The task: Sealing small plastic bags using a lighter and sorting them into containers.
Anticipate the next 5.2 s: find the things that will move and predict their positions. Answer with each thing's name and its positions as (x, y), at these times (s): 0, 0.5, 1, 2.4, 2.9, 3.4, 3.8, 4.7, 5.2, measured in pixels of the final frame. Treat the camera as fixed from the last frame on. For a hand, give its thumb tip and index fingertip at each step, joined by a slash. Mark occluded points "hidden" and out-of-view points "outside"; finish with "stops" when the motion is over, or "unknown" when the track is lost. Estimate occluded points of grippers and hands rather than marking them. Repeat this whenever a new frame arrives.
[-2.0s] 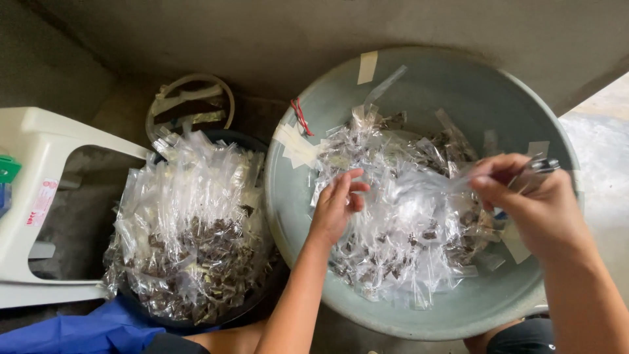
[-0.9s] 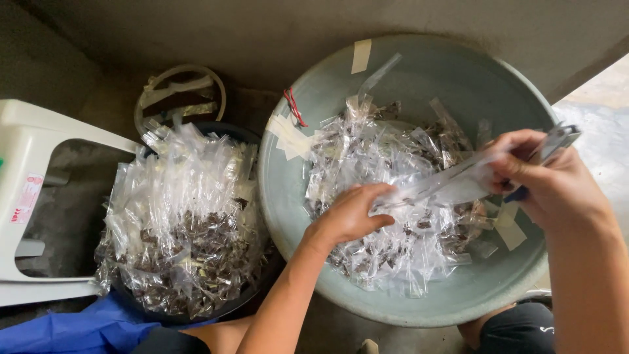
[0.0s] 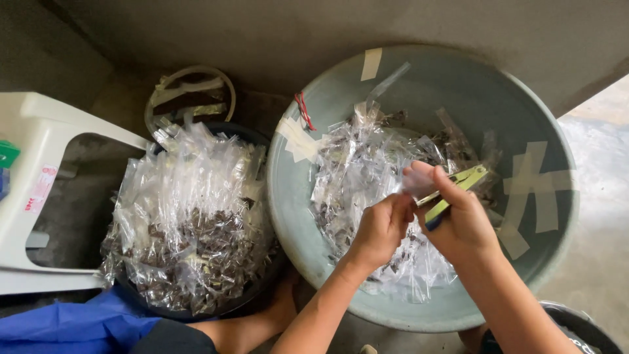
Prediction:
small metal stapler: (454, 191) (481, 159) hidden (465, 176) (478, 173) (468, 179) (479, 175) (524, 195) (517, 195)
bunch of small clear plastic bags: (405, 202) (402, 230) (183, 194) hidden hidden hidden hidden hidden hidden
bunch of small clear plastic bags: hidden hidden hidden (421, 181) (411, 192) (412, 198) (419, 193) (438, 205) (448, 208)
left hand: (406, 196)/(413, 222) (375, 264)/(378, 277) (202, 215)/(176, 208) (407, 193)/(404, 180) (386, 181)/(386, 175) (407, 204)/(396, 179) (409, 209)/(414, 199) (403, 228)/(401, 230) (371, 172)/(374, 167)
right hand: (442, 164)/(426, 170) (472, 134)/(451, 162) (507, 152)/(499, 156) (431, 179)/(424, 166) (438, 172)/(437, 172) (430, 185)/(426, 178) (441, 184)/(431, 159) (476, 202)/(475, 189) (475, 200)/(473, 196)

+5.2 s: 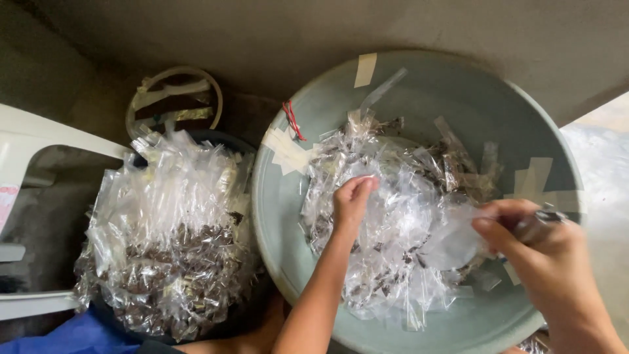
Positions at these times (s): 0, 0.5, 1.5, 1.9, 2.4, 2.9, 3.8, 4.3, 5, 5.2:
small metal stapler: (533, 226) (491, 211) (467, 190) (515, 185) (427, 171) (480, 164) (484, 201) outside (589, 209) (515, 200)
bunch of small clear plastic bags: (454, 236) (422, 236) (411, 265) (130, 189) hidden hidden hidden hidden hidden hidden
bunch of small clear plastic bags: hidden hidden hidden hidden hidden (432, 185) (417, 221) (529, 228) (503, 221) (448, 215)
left hand: (370, 186)/(373, 179) (403, 245)/(427, 215) (413, 283)/(411, 290) (154, 213)/(141, 214) (342, 165)/(330, 148) (397, 164)/(393, 158) (411, 222)/(419, 220) (432, 273)/(436, 264) (421, 183)/(423, 176) (420, 200)/(417, 170)
right hand: (484, 228)/(482, 223) (447, 218)/(444, 212) (446, 171)/(447, 196) (489, 171)/(487, 177) (406, 175)/(417, 172) (446, 169)/(447, 167) (443, 209)/(429, 185) (591, 202)/(589, 201) (535, 210)/(535, 200) (471, 212)/(467, 180)

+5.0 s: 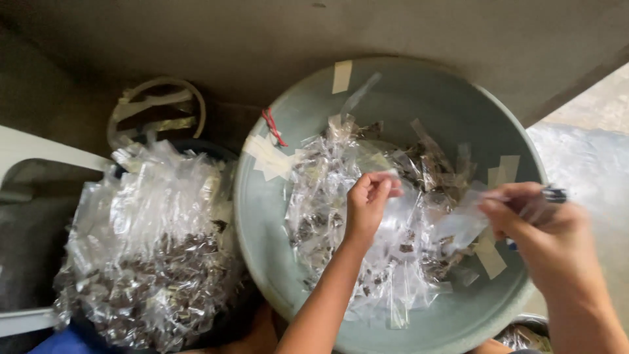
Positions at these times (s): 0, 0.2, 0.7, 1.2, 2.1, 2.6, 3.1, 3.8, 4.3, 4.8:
small metal stapler: (537, 206) (471, 201) (447, 206) (420, 215) (484, 185) (427, 189) (433, 177) (466, 192) (490, 191) (440, 199)
bunch of small clear plastic bags: (462, 221) (411, 217) (386, 232) (377, 218) (110, 189) hidden hidden hidden hidden hidden
bunch of small clear plastic bags: hidden hidden hidden hidden hidden hidden (410, 191) (407, 207) (411, 213) (379, 219)
left hand: (389, 187)/(391, 180) (384, 203)/(381, 174) (392, 255)/(408, 223) (379, 220)/(384, 251) (129, 224)/(115, 217) (359, 169)/(348, 160) (369, 172)/(368, 172) (358, 193)/(355, 174) (370, 203)/(373, 197) (367, 207)/(364, 197)
right hand: (489, 209)/(490, 200) (431, 214)/(427, 183) (409, 222)/(411, 226) (402, 189)/(398, 195) (460, 178)/(460, 182) (417, 198)/(418, 201) (415, 183)/(420, 181) (426, 195)/(427, 184) (447, 190)/(448, 183) (399, 208)/(400, 204)

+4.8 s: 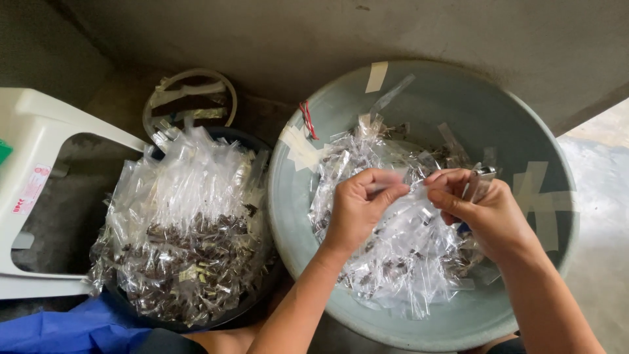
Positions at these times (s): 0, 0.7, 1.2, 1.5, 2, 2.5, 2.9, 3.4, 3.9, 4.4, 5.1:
small metal stapler: (475, 191) (615, 204) (606, 203) (521, 192) (501, 184) (459, 187) (507, 179) (427, 209) (558, 172) (485, 197) (499, 193)
bunch of small clear plastic bags: (415, 206) (514, 242) (514, 194) (460, 218) (427, 209) (422, 230) (221, 151) hidden hidden hidden hidden
bunch of small clear plastic bags: hidden hidden hidden hidden hidden hidden hidden hidden (492, 175) (438, 206) (436, 203)
left hand: (405, 193)/(402, 183) (414, 249)/(422, 251) (421, 179)/(424, 178) (453, 202)/(461, 192) (429, 211)/(436, 238) (431, 241)/(433, 258) (212, 200)/(216, 196) (327, 192)/(330, 183) (410, 191)/(407, 191) (396, 187)/(392, 179) (376, 184)/(367, 172)
right hand: (434, 197)/(434, 195) (553, 198)/(558, 185) (549, 198)/(554, 189) (480, 201)/(476, 186) (463, 166)/(463, 155) (448, 165)/(443, 184) (481, 174)/(481, 181) (412, 215)/(415, 216) (516, 166)/(516, 163) (454, 198)/(451, 182) (464, 196)/(461, 191)

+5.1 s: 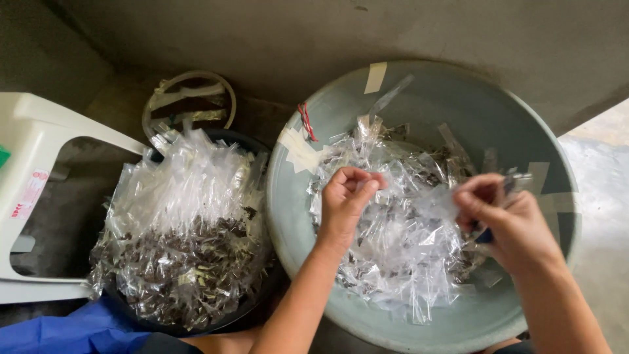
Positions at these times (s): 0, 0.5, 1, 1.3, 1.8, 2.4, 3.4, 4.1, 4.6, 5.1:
small metal stapler: (502, 197) (478, 205) (573, 219) (582, 238) (594, 264) (571, 218) (514, 208) (491, 199) (452, 201) (503, 187)
bunch of small clear plastic bags: (437, 206) (413, 227) (479, 225) (498, 200) (512, 248) (482, 217) (449, 218) (436, 215) (425, 240) (192, 158)
left hand: (376, 188)/(366, 176) (411, 219)/(404, 210) (411, 255)/(422, 256) (336, 172)/(330, 157) (383, 169)/(384, 168) (394, 140)/(377, 129) (429, 220)/(429, 189) (433, 217)/(439, 244) (428, 249)/(427, 266) (195, 199)/(198, 200)
right hand: (466, 200)/(463, 194) (439, 207)/(431, 200) (523, 208)/(520, 209) (546, 218)/(547, 208) (564, 237)/(564, 236) (514, 211)/(517, 203) (469, 218)/(461, 197) (449, 183)/(446, 184) (448, 174)/(445, 199) (478, 183)/(479, 194)

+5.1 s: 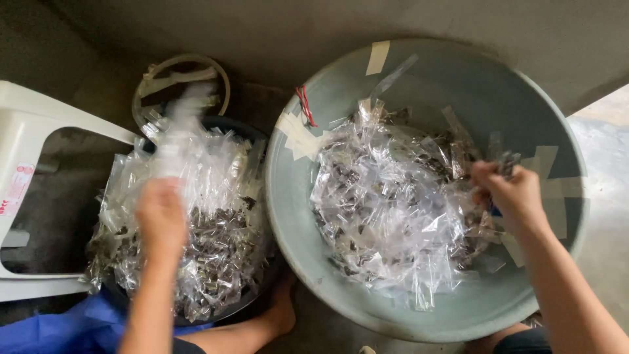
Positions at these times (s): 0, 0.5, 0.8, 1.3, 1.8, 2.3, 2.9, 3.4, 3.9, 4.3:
small metal stapler: (503, 173) (444, 195) (530, 165) (603, 180) (570, 189) (523, 195) (444, 203) (430, 209) (432, 214) (486, 197)
bunch of small clear plastic bags: hidden hidden (484, 168) (520, 185) (495, 191) (466, 204) (416, 208) (408, 213) (401, 211) (430, 202)
left hand: (183, 191)/(185, 192) (302, 207)/(303, 191) (397, 282)/(436, 257) (394, 227)/(398, 213) (361, 191)/(356, 185) (372, 168)/(374, 164) (403, 194)/(420, 183) (400, 193)/(396, 189) (387, 186)/(374, 176) (409, 223)/(406, 193)
right hand: (477, 170)/(478, 181) (427, 200)/(431, 201) (491, 169)/(492, 160) (557, 168)/(558, 159) (526, 181)/(522, 181) (480, 193)/(477, 184) (424, 216)/(426, 205) (414, 215)/(419, 212) (416, 230)/(415, 215) (453, 191)/(443, 187)

